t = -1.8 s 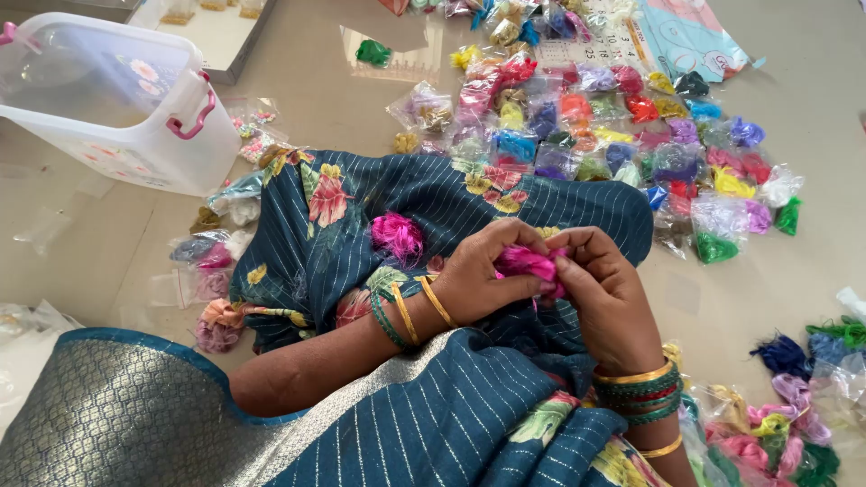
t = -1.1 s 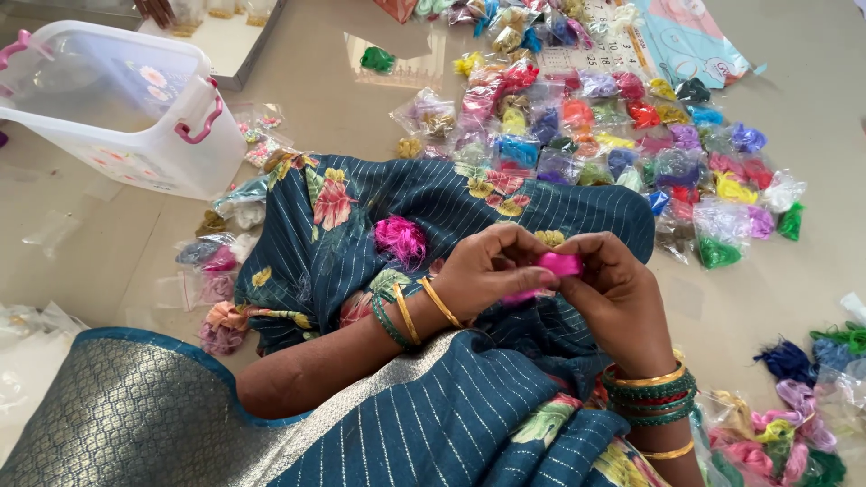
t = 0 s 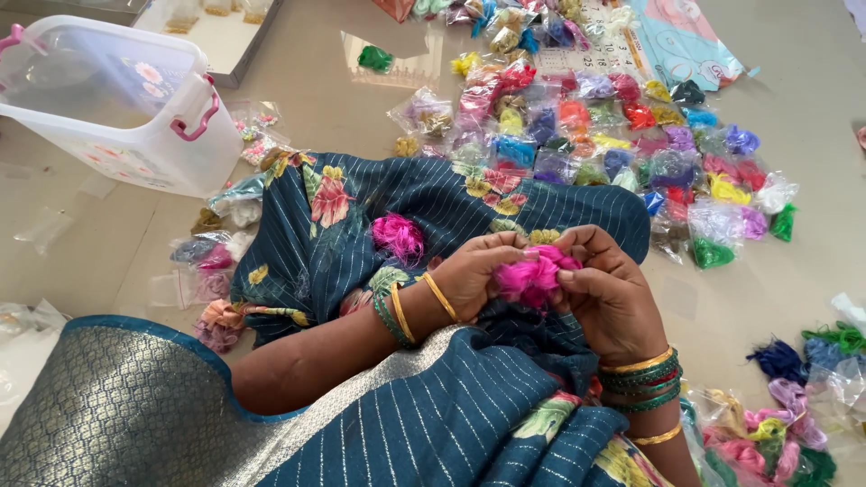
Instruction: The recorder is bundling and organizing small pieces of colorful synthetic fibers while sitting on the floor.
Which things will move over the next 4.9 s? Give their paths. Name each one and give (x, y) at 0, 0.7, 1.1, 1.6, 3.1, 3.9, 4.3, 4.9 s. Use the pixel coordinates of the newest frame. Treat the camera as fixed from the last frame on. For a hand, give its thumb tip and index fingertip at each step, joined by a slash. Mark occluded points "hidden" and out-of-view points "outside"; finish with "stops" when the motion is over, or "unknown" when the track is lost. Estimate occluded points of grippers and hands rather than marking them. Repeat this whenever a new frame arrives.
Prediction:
bright pink thread skein: (533, 275) (561, 271) (571, 248) (556, 254) (542, 272) (581, 268) (565, 272) (548, 257)
left hand: (525, 251)/(528, 249) (553, 311)/(551, 220) (539, 295)/(551, 278) (514, 230)/(515, 223) (541, 285)/(547, 256) (533, 265)/(528, 246) (532, 254)/(532, 240) (525, 255)/(528, 245)
right hand: (570, 274)/(564, 243) (586, 253)/(584, 228) (629, 250)/(632, 229) (580, 278)/(580, 244) (554, 276)/(568, 253) (642, 262)/(631, 225) (615, 252)/(603, 231) (599, 256)/(589, 246)

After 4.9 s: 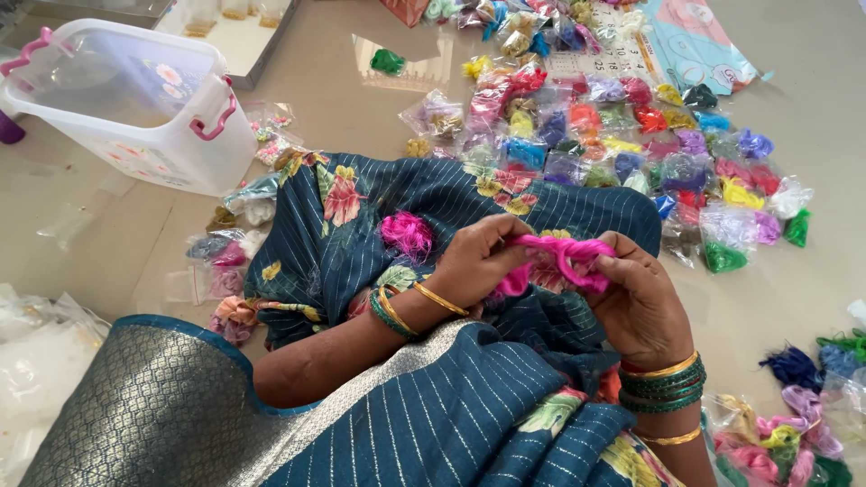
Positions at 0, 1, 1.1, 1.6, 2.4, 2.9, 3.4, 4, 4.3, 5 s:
bright pink thread skein: (556, 256) (555, 237) (559, 238) (570, 231) (576, 264) (536, 268) (529, 276) (533, 278) (538, 272) (529, 282)
left hand: (533, 254)/(537, 244) (500, 227)/(507, 211) (498, 228)/(506, 211) (492, 223)/(499, 207) (554, 313)/(570, 238) (535, 252)/(545, 254) (538, 251)/(550, 265) (543, 264)/(546, 258) (543, 272)/(530, 265) (533, 258)/(538, 245)
right hand: (607, 255)/(597, 245) (612, 257)/(613, 237) (637, 252)/(632, 227) (648, 252)/(650, 239) (604, 250)/(574, 257) (633, 242)/(650, 210) (554, 265)/(558, 245) (556, 269)/(560, 256) (550, 272)/(558, 255) (547, 263)/(553, 253)

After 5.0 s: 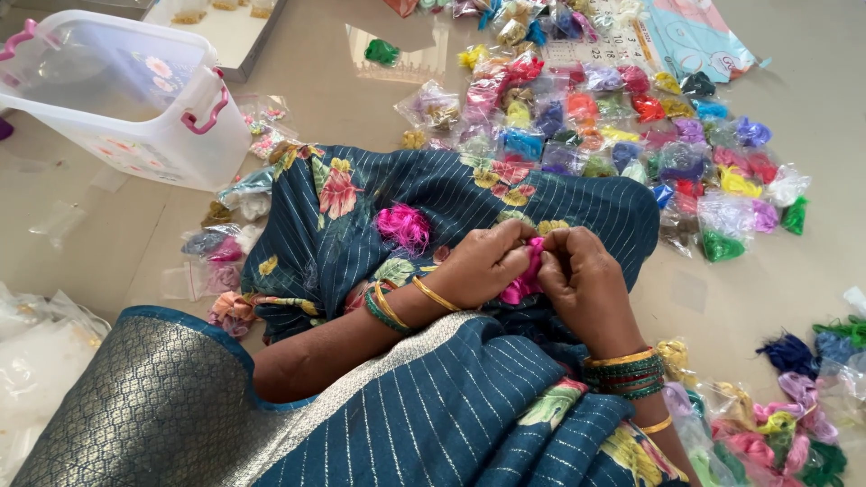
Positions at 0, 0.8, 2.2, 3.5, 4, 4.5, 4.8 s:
bright pink thread skein: (526, 273) (524, 271) (522, 265) (529, 248) (544, 244) (563, 240) (530, 229)
left hand: (530, 249)/(535, 236) (528, 247)/(527, 240) (529, 244)/(536, 238) (517, 233)/(520, 227) (521, 228)/(521, 213) (455, 166)/(452, 164) (414, 157)/(414, 163)
right hand: (544, 255)/(550, 244) (543, 258)/(546, 248) (564, 245)/(556, 240) (563, 242)/(556, 234) (646, 224)/(627, 218) (755, 238)/(744, 236) (640, 256)/(638, 243)

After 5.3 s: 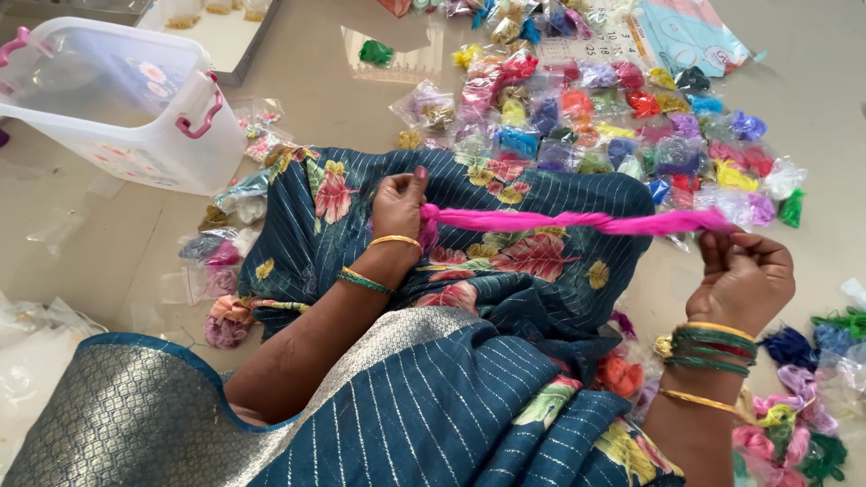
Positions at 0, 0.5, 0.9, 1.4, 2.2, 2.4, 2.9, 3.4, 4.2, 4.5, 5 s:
bright pink thread skein: (566, 221) (512, 225) (537, 214) (545, 232) (499, 190) (504, 190) (479, 154) (461, 200) (510, 202) stops
left hand: (416, 168)/(413, 176) (470, 197)/(465, 187) (425, 168)/(414, 163) (496, 250)/(501, 209) (482, 318)/(500, 294) (528, 300)/(545, 270) (585, 228)/(596, 186) (558, 246)/(557, 245) (555, 249)/(558, 247) (554, 247)/(555, 248) (557, 261)/(558, 258)
right hand: (737, 242)/(748, 237) (560, 248)/(565, 227) (653, 249)/(649, 239) (638, 247)/(645, 219) (580, 261)/(595, 212) (584, 263)/(597, 213) (582, 262)/(581, 247) (582, 259)/(572, 249) (607, 252)/(600, 227) (595, 245)/(592, 211) (594, 257)/(582, 246)

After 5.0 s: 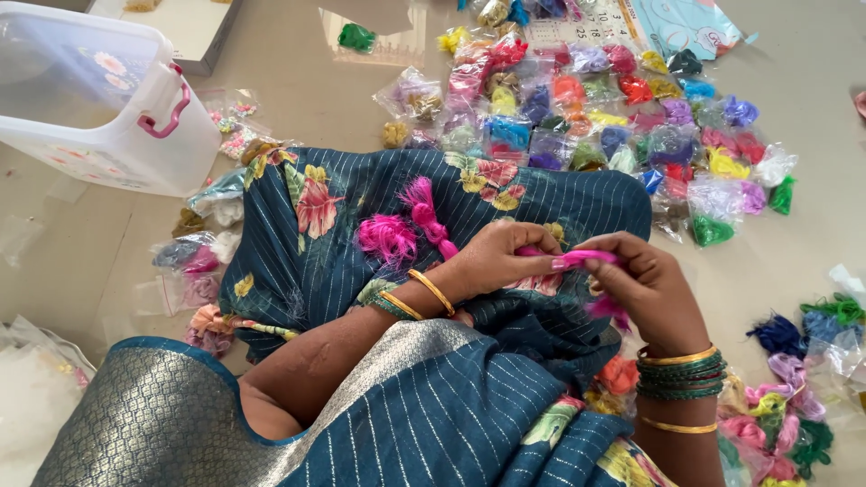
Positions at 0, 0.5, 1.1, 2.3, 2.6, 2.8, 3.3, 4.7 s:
bright pink thread skein: (528, 252) (543, 243) (541, 252) (535, 254) (525, 249) (525, 247) (527, 246) (551, 246)
left hand: (558, 266)/(558, 261) (555, 258)/(555, 251) (556, 268)/(553, 257) (558, 266)/(555, 257) (551, 261)/(545, 254) (549, 257)/(545, 249) (552, 257)/(556, 252) (558, 257)/(563, 241)
right hand: (598, 261)/(584, 250) (583, 262)/(577, 248) (570, 260)/(570, 251) (578, 256)/(580, 256) (588, 251)/(584, 249) (571, 259)/(571, 253) (562, 263)/(560, 220) (576, 251)/(577, 242)

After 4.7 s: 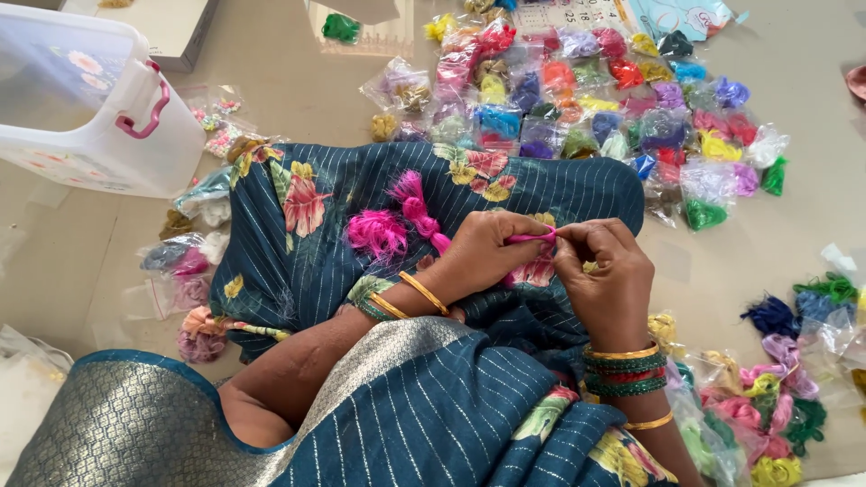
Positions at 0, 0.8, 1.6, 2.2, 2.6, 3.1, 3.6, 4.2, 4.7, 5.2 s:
bright pink thread skein: (516, 241) (515, 241) (470, 229) (558, 245) (571, 247) (593, 263) (626, 252) (575, 280) (532, 273) (533, 274)
left hand: (545, 246)/(550, 230) (541, 251)/(547, 237) (510, 209)/(517, 201) (510, 265)/(535, 235) (524, 264)/(533, 245) (563, 314)/(594, 242) (554, 260)/(563, 268) (562, 283)/(580, 277) (550, 251)/(559, 242) (550, 257)/(550, 242)
right hand: (563, 240)/(563, 231) (566, 247)/(561, 246) (611, 256)/(603, 258) (655, 249)/(634, 230) (684, 241)/(669, 229) (692, 258)/(666, 252) (730, 232)/(719, 240) (542, 259)/(533, 255) (596, 242)/(596, 233) (566, 250)/(565, 239)

